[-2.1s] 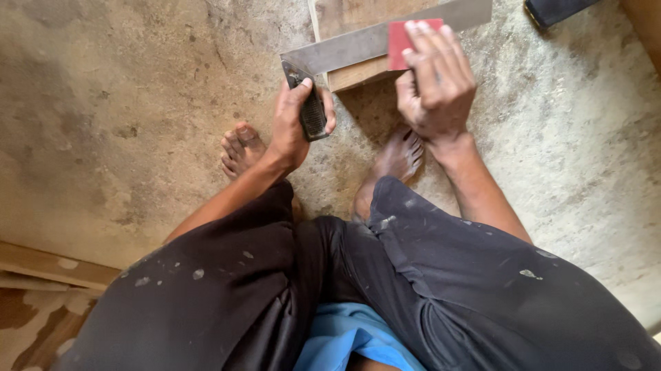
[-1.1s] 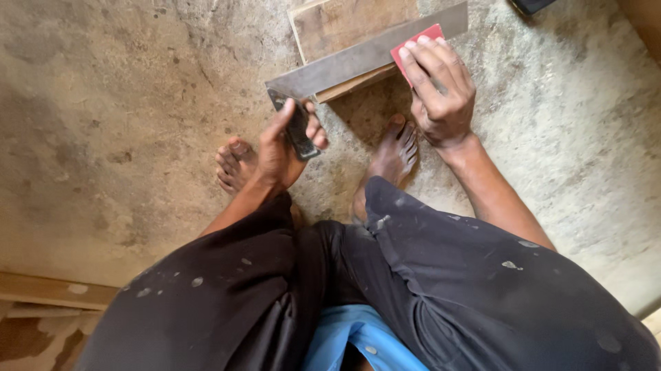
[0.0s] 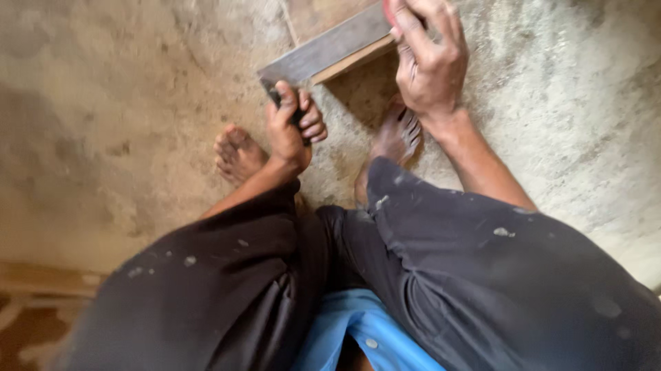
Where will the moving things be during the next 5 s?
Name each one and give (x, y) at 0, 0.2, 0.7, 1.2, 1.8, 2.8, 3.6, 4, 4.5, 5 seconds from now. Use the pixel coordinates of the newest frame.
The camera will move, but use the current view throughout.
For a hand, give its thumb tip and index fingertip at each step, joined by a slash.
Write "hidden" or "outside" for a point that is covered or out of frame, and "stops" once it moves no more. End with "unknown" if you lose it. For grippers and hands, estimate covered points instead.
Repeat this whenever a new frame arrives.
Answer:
metal try square with black handle: (333, 47) (350, 31) (330, 45) (329, 45) (327, 45) (329, 48) (330, 50) (323, 48) (329, 56) (335, 48)
folded red sandpaper: (393, 10) (318, 51) (411, 13) (342, 59) (380, 46) (382, 48) (392, 45) (361, 45) (371, 29) (404, 34)
right hand: (386, 32)/(370, 17) (353, 54)/(334, 54) (387, 45)/(371, 50) (355, 78)/(337, 62) (366, 78)/(351, 59) (371, 68)/(357, 57) (369, 65)/(361, 60) (357, 69)/(344, 54) (351, 80)/(348, 39) (407, 65)/(387, 29)

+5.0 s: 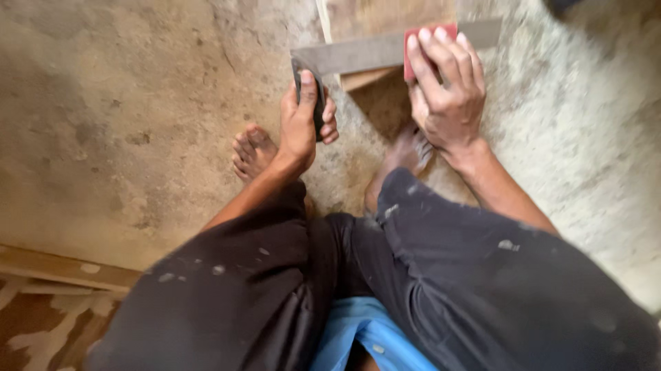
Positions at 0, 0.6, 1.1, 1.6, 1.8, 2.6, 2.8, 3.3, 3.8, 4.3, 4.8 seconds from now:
metal try square with black handle: (362, 54) outside (408, 23) (374, 44) (376, 48) (368, 56) (364, 50) (349, 42) (381, 57) (368, 40) (390, 67)
folded red sandpaper: (428, 47) (481, 106) (469, 135) (391, 64) (431, 54) (403, 54) (396, 51) (386, 44) (411, 74) (391, 55) (370, 20)
left hand: (304, 74)/(321, 97) (280, 39)/(311, 81) (304, 67)/(340, 101) (331, 59)/(347, 88) (328, 54)/(335, 67) (355, 55)/(349, 62) (353, 53)/(348, 61) (350, 53)/(342, 61) (352, 57)/(343, 73) (349, 50)/(339, 60) (345, 50)/(337, 59)
right hand: (426, 77)/(413, 41) (472, 103)/(477, 92) (457, 136)/(460, 121) (401, 70)/(388, 60) (434, 69)/(423, 52) (389, 70)/(379, 53) (387, 75)/(379, 56) (379, 68)/(370, 51) (399, 90)/(392, 75) (378, 72)/(372, 62) (367, 47)/(361, 36)

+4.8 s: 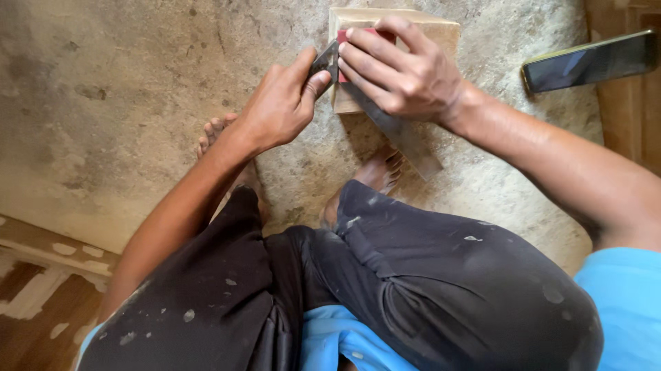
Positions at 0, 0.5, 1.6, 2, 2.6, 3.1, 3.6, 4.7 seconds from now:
metal try square with black handle: (370, 103) (367, 104) (365, 112) (360, 118) (357, 119) (359, 118) (357, 116) (348, 63)
folded red sandpaper: (359, 49) (367, 49) (377, 73) (371, 75) (375, 78) (379, 77) (379, 76) (315, 66)
left hand: (327, 74)/(315, 78) (327, 73)/(316, 77) (326, 87)/(317, 96) (328, 89)/(315, 98) (328, 89)/(321, 102) (331, 89)/(322, 99) (331, 91)/(320, 96) (264, 74)/(288, 105)
right hand: (351, 76)/(346, 63) (357, 68)/(351, 59) (394, 85)/(391, 82) (369, 98)/(354, 73) (364, 101)/(355, 72) (363, 89)/(360, 65) (373, 100)/(363, 74) (337, 91)/(315, 70)

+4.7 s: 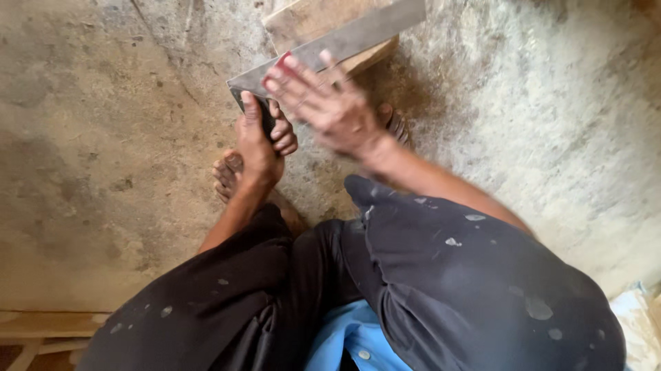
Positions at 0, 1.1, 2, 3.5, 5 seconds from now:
metal try square with black handle: (308, 56) (283, 75) (369, 68) (268, 96) (272, 100)
folded red sandpaper: (281, 72) (300, 83) (443, 104) (333, 24) (357, 26)
left hand: (242, 97)/(276, 114) (240, 109)/(274, 124) (270, 85)/(302, 122) (252, 146)/(256, 160) (258, 151)/(253, 167)
right hand: (311, 84)/(281, 75) (335, 85)/(325, 67) (445, 110)/(449, 94) (357, 42)/(341, 30) (362, 45)/(340, 41)

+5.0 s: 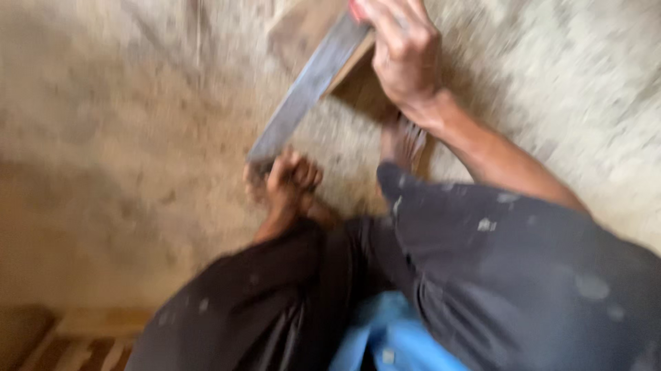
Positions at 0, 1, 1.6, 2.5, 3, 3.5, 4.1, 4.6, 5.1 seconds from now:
metal try square with black handle: (296, 103) (298, 91) (306, 78) (322, 77) (326, 67) (352, 105) (332, 127) (331, 130) (333, 134)
folded red sandpaper: (358, 10) (367, 37) (313, 113) (323, 118) (325, 123) (304, 113) (316, 47) (326, 32) (322, 33)
left hand: (291, 154)/(290, 171) (292, 138)/(304, 152) (300, 119)/(311, 108) (307, 156)/(329, 123) (311, 154)/(343, 130) (287, 103)/(298, 82) (318, 59)/(326, 28) (325, 52)/(318, 14) (318, 52)/(311, 14)
right hand: (367, 29)/(346, 30) (381, 55)/(367, 42) (341, 125)/(340, 108) (329, 132)/(315, 133) (348, 174)/(336, 150) (373, 183)/(374, 164) (356, 200)/(362, 180) (355, 197)/(363, 181) (360, 204)/(367, 183)

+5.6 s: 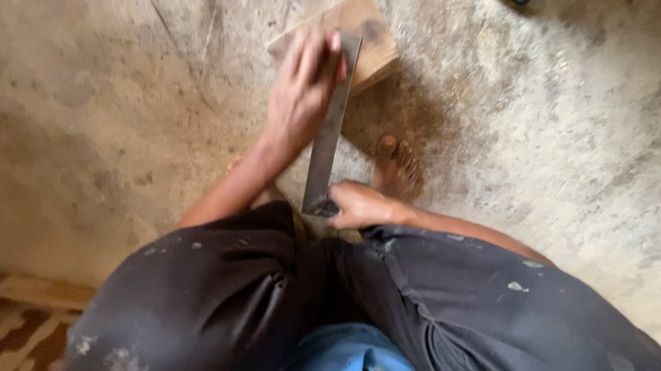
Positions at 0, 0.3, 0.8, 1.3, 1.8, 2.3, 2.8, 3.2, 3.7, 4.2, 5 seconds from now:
metal try square with black handle: (324, 149) (327, 150) (328, 143) (328, 143) (329, 143) (335, 140) (328, 141) (330, 144) stops
folded red sandpaper: (337, 62) (339, 51) (341, 57) (340, 63) (343, 58) (343, 39) (336, 27) (342, 41) (354, 81) (359, 65) (369, 53)
left hand: (335, 70)/(338, 32) (332, 67)/(337, 29) (335, 67)/(343, 32) (342, 58)/(346, 29) (336, 64)/(343, 32) (341, 56)/(348, 19) (335, 49)/(335, 8) (335, 66)/(351, 38) (342, 81)/(352, 52) (341, 81)/(357, 42) (346, 74)/(359, 41)
right hand: (334, 221)/(342, 202) (335, 219)/(342, 199) (335, 215)/(342, 196) (338, 214)/(343, 196) (337, 220)/(346, 206) (341, 215)/(344, 199) (336, 222)/(340, 202) (354, 213)/(359, 200) (343, 216)/(346, 201) (337, 219)/(342, 203) (333, 218)/(336, 205)

